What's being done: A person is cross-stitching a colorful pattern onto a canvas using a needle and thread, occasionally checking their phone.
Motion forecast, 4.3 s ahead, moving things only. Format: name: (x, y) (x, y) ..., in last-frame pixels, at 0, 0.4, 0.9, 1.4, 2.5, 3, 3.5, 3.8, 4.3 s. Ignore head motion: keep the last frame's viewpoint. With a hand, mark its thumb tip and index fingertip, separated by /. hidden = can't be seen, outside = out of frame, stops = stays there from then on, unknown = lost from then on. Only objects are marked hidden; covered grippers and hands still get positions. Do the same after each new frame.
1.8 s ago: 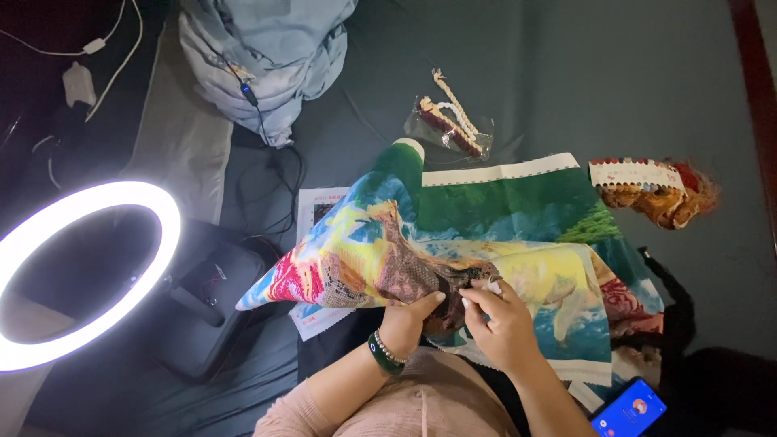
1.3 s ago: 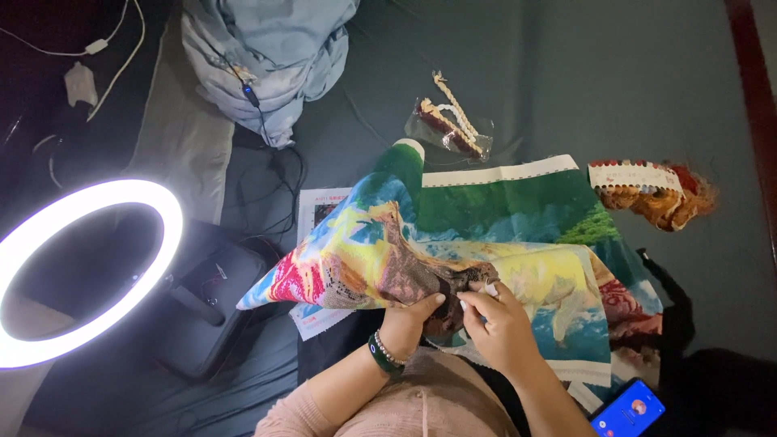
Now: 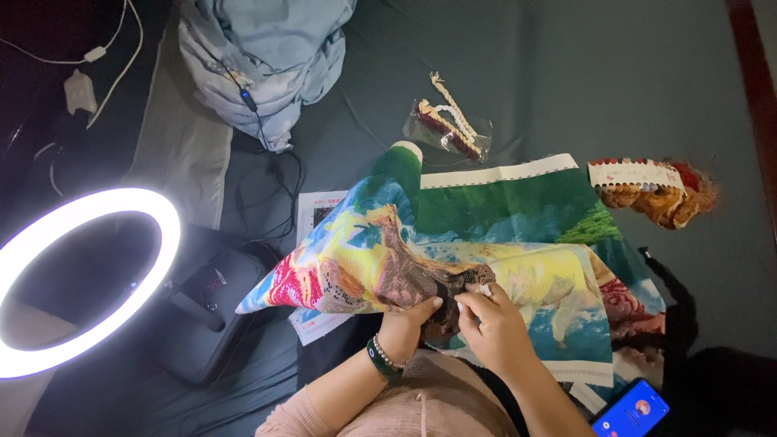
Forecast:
needle with dark thread: (453, 296) (451, 293) (448, 295) (449, 296) (557, 343) (495, 317) (448, 297) stops
left hand: (428, 317)/(439, 298) (425, 315)/(434, 292) (439, 299)/(428, 283) (440, 297)/(430, 285) (426, 308)/(441, 294) (428, 312)/(438, 293) (431, 305)/(433, 287) (431, 295)/(421, 275) (429, 313)/(436, 294)
right hand: (464, 308)/(456, 297) (460, 297)/(455, 293) (459, 292)/(453, 294) (455, 293)/(461, 287) (621, 390)/(583, 377) (542, 401)/(523, 356) (460, 308)/(453, 296) stops

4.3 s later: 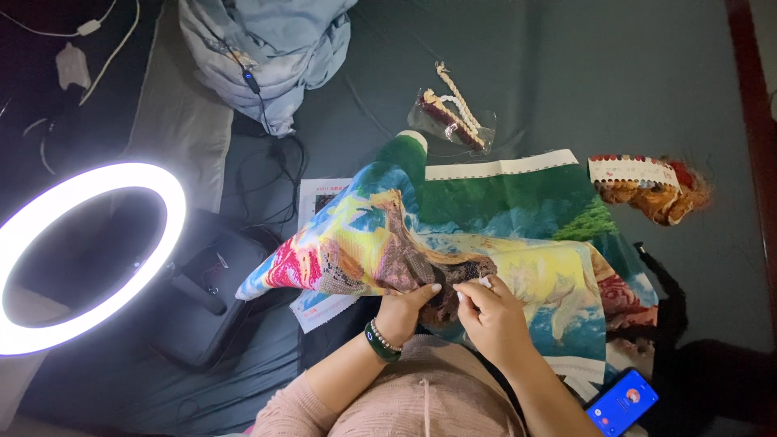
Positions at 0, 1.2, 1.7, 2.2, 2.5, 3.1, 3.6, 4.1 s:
needle with dark thread: (452, 285) (449, 286) (442, 273) (529, 292) (589, 327) (504, 304) (452, 290) (451, 289)
left hand: (430, 301)/(437, 284) (435, 293)/(424, 276) (450, 280)/(436, 261) (422, 305)/(434, 285) (420, 303)/(434, 281) (413, 300)/(435, 280) (436, 289)/(426, 273) (428, 298)/(431, 279)
right hand: (464, 295)/(456, 284) (459, 286)/(454, 286) (456, 286)/(448, 278) (544, 309)/(541, 304) (653, 347)/(672, 396) (547, 344)/(531, 336) (464, 300)/(456, 288) (464, 298)/(456, 287)

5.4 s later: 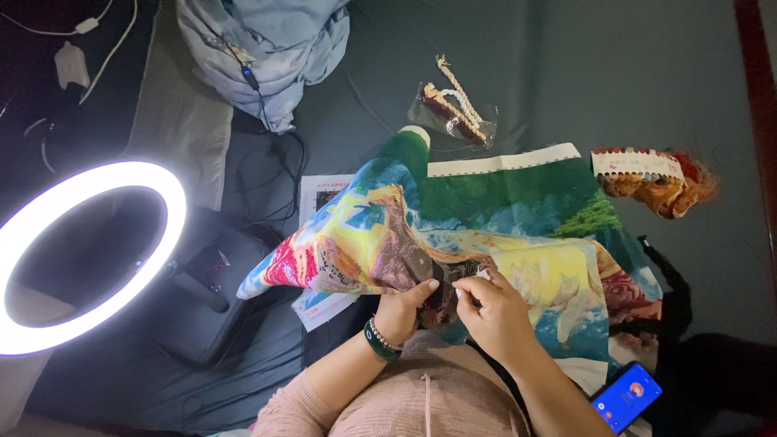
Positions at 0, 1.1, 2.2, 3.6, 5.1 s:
left hand: (432, 287)/(428, 268) (430, 287)/(416, 289) (432, 291)/(428, 282) (438, 286)/(399, 298) (435, 298)/(421, 298)

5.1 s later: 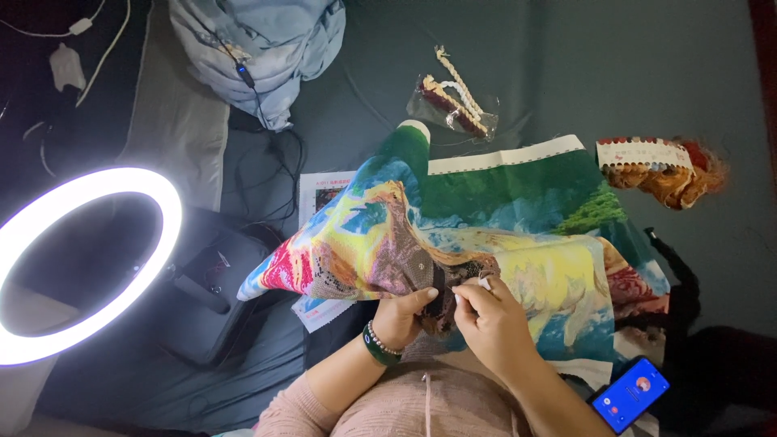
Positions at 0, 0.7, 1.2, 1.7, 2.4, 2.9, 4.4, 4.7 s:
needle with dark thread: (450, 288) (448, 286) (448, 288) (447, 287) (447, 288) (447, 288) (552, 284) (609, 314)
left hand: (434, 295)/(421, 295) (422, 304)/(433, 288) (426, 305)/(434, 289) (426, 305)/(433, 289) (419, 295)/(415, 278) (429, 296)/(427, 281) (422, 307)/(437, 289) (436, 287)/(425, 275)
right hand: (460, 297)/(455, 287) (458, 296)/(452, 288) (460, 296)/(454, 291) (459, 295)/(453, 290) (455, 284)/(448, 287) (454, 284)/(450, 289) (604, 356)/(622, 337) (614, 302)/(686, 381)

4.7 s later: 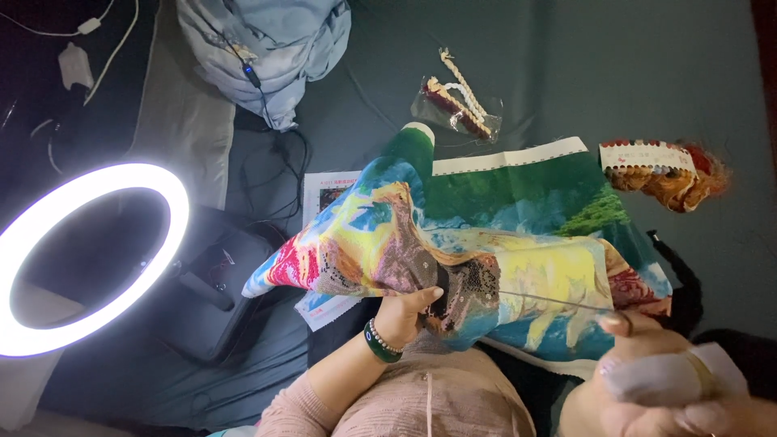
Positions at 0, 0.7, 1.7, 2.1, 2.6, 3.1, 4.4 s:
needle with dark thread: (613, 313) (470, 285) (453, 287) (454, 285) (453, 286) (447, 290) (587, 336)
left hand: (440, 286)/(429, 275) (417, 308)/(437, 289) (430, 308)/(437, 292) (428, 303)/(435, 286) (436, 297)/(433, 277) (444, 293)/(443, 277) (416, 302)/(435, 284)
right hand: (618, 301)/(689, 380) (482, 298)/(479, 285) (465, 297)/(457, 286) (462, 290)/(457, 289) (460, 285)/(454, 285) (456, 289)/(458, 286) (599, 351)/(661, 374)

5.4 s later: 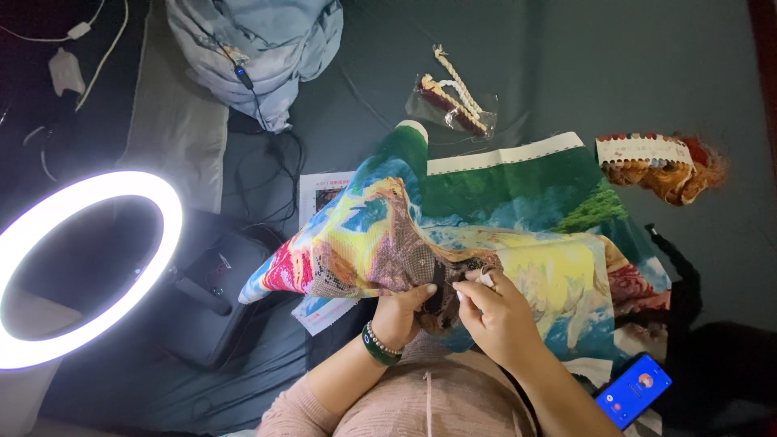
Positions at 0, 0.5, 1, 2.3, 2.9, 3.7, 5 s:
left hand: (432, 284)/(432, 270) (432, 298)/(433, 279) (424, 306)/(432, 285) (425, 308)/(433, 284) (437, 276)/(445, 272) (434, 305)/(441, 285) (428, 311)/(440, 286)

